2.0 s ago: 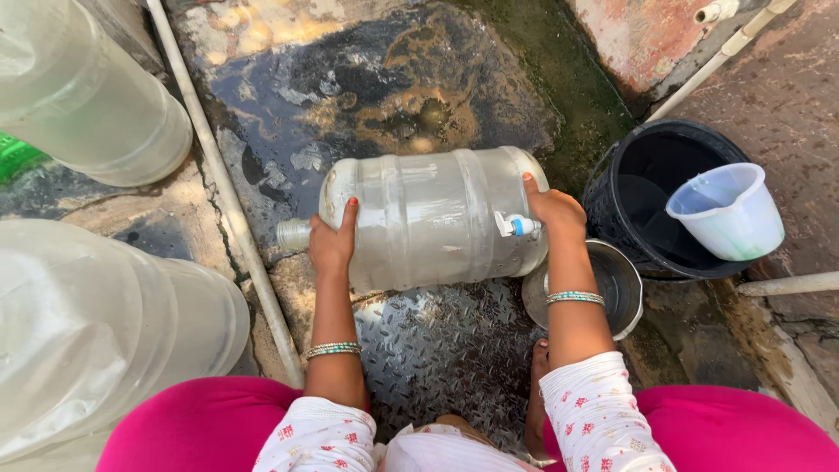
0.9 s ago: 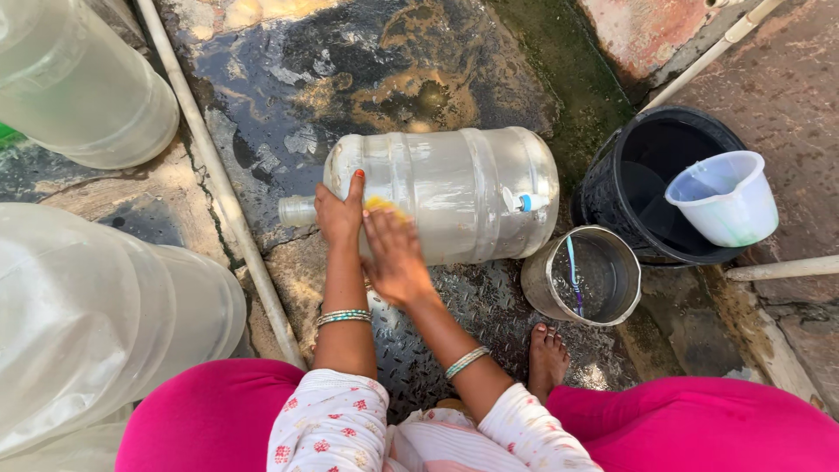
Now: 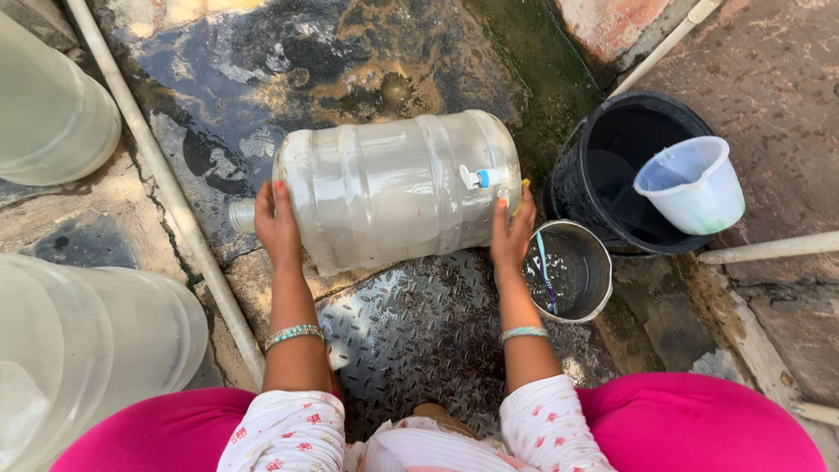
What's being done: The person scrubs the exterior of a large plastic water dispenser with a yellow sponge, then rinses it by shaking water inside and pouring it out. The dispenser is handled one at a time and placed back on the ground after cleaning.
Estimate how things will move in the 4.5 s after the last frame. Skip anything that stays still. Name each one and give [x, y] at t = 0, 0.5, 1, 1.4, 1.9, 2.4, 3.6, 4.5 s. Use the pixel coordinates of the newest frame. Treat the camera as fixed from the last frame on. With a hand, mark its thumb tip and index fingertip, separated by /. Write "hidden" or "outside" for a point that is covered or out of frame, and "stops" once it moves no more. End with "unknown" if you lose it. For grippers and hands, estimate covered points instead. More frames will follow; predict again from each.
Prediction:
clear plastic water dispenser with tap: [393, 190] [402, 218] [401, 215] [405, 212] [402, 197] [399, 217] [403, 213] [395, 213]
yellow sponge: [526, 187] [527, 174] [476, 183] [337, 223] [371, 205] [406, 185] [466, 190] [517, 182]
left hand: [284, 185]/[268, 181] [310, 194]/[285, 172] [307, 187]/[286, 168] [318, 181]/[297, 162] [282, 218]/[274, 200] [303, 201]/[277, 189] [296, 189]/[276, 177] [296, 189]/[265, 181]
right hand: [500, 205]/[525, 193] [478, 174]/[528, 158] [458, 215]/[476, 194] [326, 276]/[330, 233] [500, 198]/[515, 201] [384, 212]/[401, 181] [431, 211]/[459, 177] [493, 181]/[514, 198]

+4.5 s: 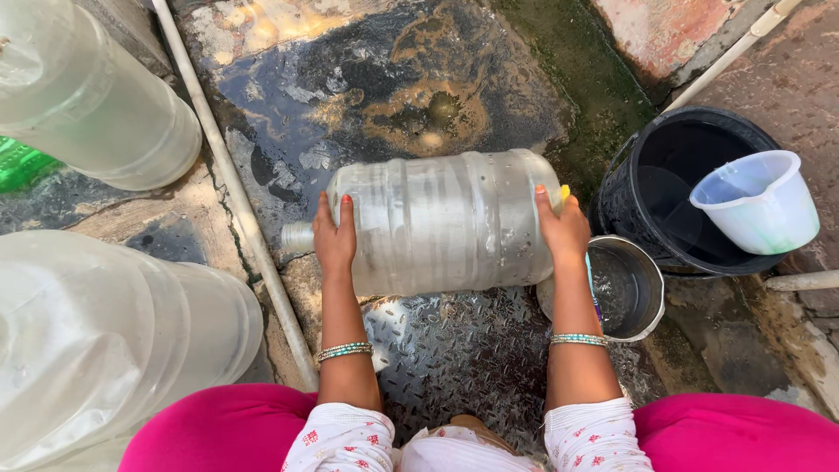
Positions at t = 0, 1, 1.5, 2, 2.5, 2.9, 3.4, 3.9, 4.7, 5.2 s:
clear plastic water dispenser with tap: [439, 223] [446, 226] [443, 206] [441, 214] [451, 227] [449, 237] [443, 231] [455, 223] [455, 215] [460, 212]
yellow sponge: [564, 194] [382, 240] [566, 211] [565, 207] [576, 190] [520, 147] [520, 164] [426, 201] [551, 187] [477, 224]
left hand: [347, 198]/[319, 190] [352, 197]/[330, 191] [333, 210]/[317, 199] [350, 212]/[318, 203] [354, 215]/[318, 224] [347, 204]/[319, 199] [335, 197]/[324, 194] [346, 198]/[335, 182] [350, 202]/[350, 186] [360, 202]/[351, 186]
right hand: [538, 192]/[560, 210] [368, 289]/[370, 243] [535, 207]/[555, 217] [530, 209]/[558, 202] [544, 182]/[578, 204] [487, 152]/[526, 142] [489, 187]/[516, 163] [403, 239]/[425, 202] [508, 204]/[545, 176] [456, 256]/[474, 223]

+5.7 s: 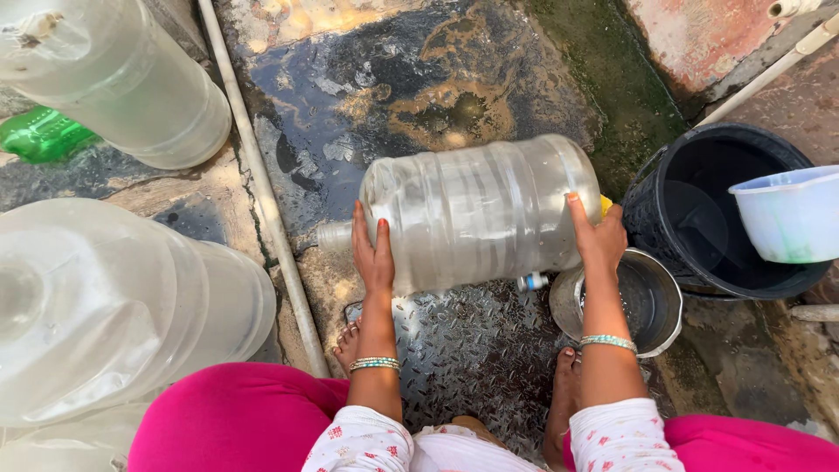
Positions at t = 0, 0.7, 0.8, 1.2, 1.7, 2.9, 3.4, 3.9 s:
clear plastic water dispenser with tap: [472, 215] [472, 219] [472, 219] [477, 219] [468, 209] [445, 167] [465, 206] [472, 241]
yellow sponge: [604, 206] [517, 187] [590, 190] [403, 251] [474, 242] [475, 209] [534, 143] [465, 150]
left hand: [385, 221]/[360, 201] [379, 196]/[359, 182] [381, 195]/[361, 180] [384, 190]/[363, 176] [375, 177]/[358, 166] [426, 143]/[390, 115] [516, 203]/[515, 128] [559, 228]/[531, 172]
right hand: [571, 200]/[602, 212] [502, 210]/[518, 185] [562, 205]/[591, 187] [386, 295]/[392, 249] [423, 278]/[476, 238] [447, 260]/[464, 201] [524, 157]/[511, 129] [372, 182]/[445, 119]

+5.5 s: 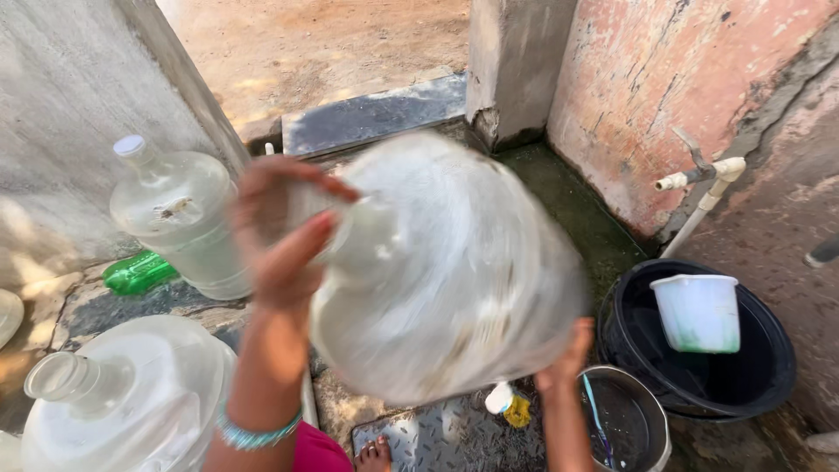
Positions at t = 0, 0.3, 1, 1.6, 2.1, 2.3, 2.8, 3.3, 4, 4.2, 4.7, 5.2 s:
clear plastic water dispenser with tap: [443, 269] [438, 260] [492, 206] [549, 224] [533, 187] [568, 164] [497, 275] [548, 163] [508, 318] [501, 264] [583, 191] [507, 302]
left hand: [322, 224]/[296, 183] [253, 223]/[224, 179] [307, 214]/[334, 216] [345, 207]/[361, 228] [322, 181]/[315, 178] [267, 158]/[267, 136] [336, 214]/[334, 247] [266, 165]/[280, 152] [348, 241]/[343, 262] [320, 218]/[314, 217] [285, 186]/[296, 187] [346, 247]/[339, 262]
right hand: [586, 327]/[580, 323] [620, 300]/[610, 290] [644, 175]/[668, 169] [712, 253]/[741, 227] [731, 249]/[727, 230] outside/[829, 217] [662, 260]/[648, 273] [824, 250]/[781, 212] [640, 276]/[657, 307] [658, 264]/[658, 277] outside [645, 263]/[649, 273]

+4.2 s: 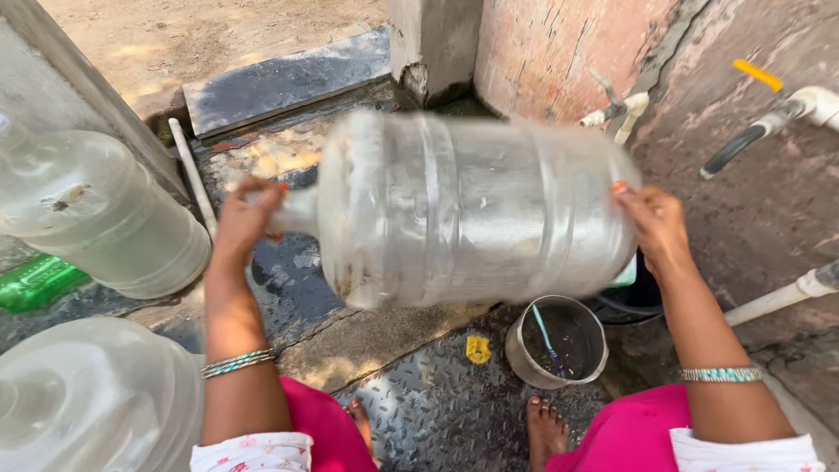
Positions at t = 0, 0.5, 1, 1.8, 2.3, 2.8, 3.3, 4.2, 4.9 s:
clear plastic water dispenser with tap: [472, 212] [547, 125] [481, 249] [487, 218] [529, 104] [483, 196] [495, 122] [486, 197] [485, 201]
left hand: [281, 190]/[274, 190] [238, 157]/[251, 157] [312, 218]/[308, 234] [308, 187]/[313, 206] [226, 159]/[230, 142] [289, 185]/[294, 196] [244, 164]/[239, 154] [290, 185]/[284, 190] [288, 172]/[299, 197]
right hand: [616, 192]/[615, 205] [794, 174]/[771, 124] [603, 193]/[606, 203] [641, 177]/[636, 185] [796, 169]/[758, 142] [666, 171]/[647, 165] [731, 166]/[702, 145] [645, 182]/[636, 174] [666, 176]/[653, 166]

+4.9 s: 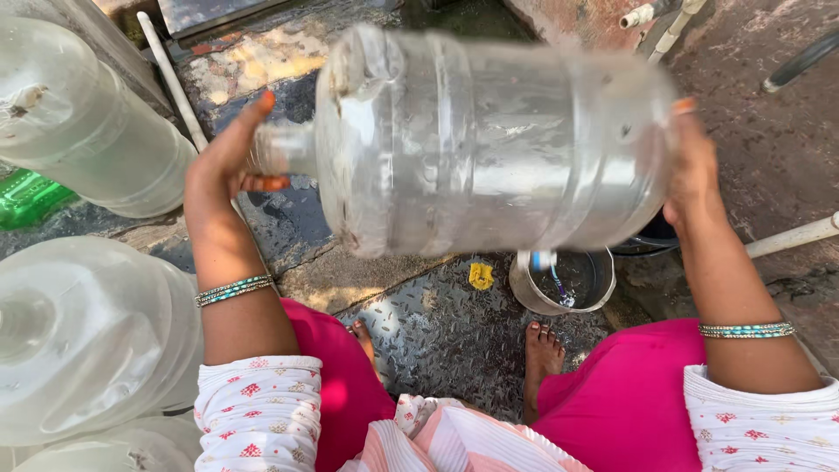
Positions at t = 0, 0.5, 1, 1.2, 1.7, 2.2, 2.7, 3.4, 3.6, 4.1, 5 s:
clear plastic water dispenser with tap: [488, 144] [492, 81] [497, 108] [469, 201] [515, 89] [474, 175] [535, 41] [433, 225] [487, 123] [524, 83] [514, 88]
left hand: [267, 100]/[280, 131] [147, 76]/[144, 53] [236, 103]/[258, 111] [292, 142]/[293, 172] [191, 67]/[213, 61] [273, 106]/[285, 160] [163, 73]/[165, 64] [263, 166]/[267, 181] [242, 115]/[236, 110] [249, 105]/[252, 107] [194, 86]/[198, 76]
right hand: [688, 123]/[670, 114] [767, 146]/[780, 88] [714, 129]/[692, 105] [609, 148]/[603, 162] [751, 170]/[749, 99] [655, 137]/[637, 148] [746, 154]/[758, 95] [567, 166]/[570, 183] [656, 141]/[649, 119] [725, 134]/[704, 88] [720, 147]/[725, 102]

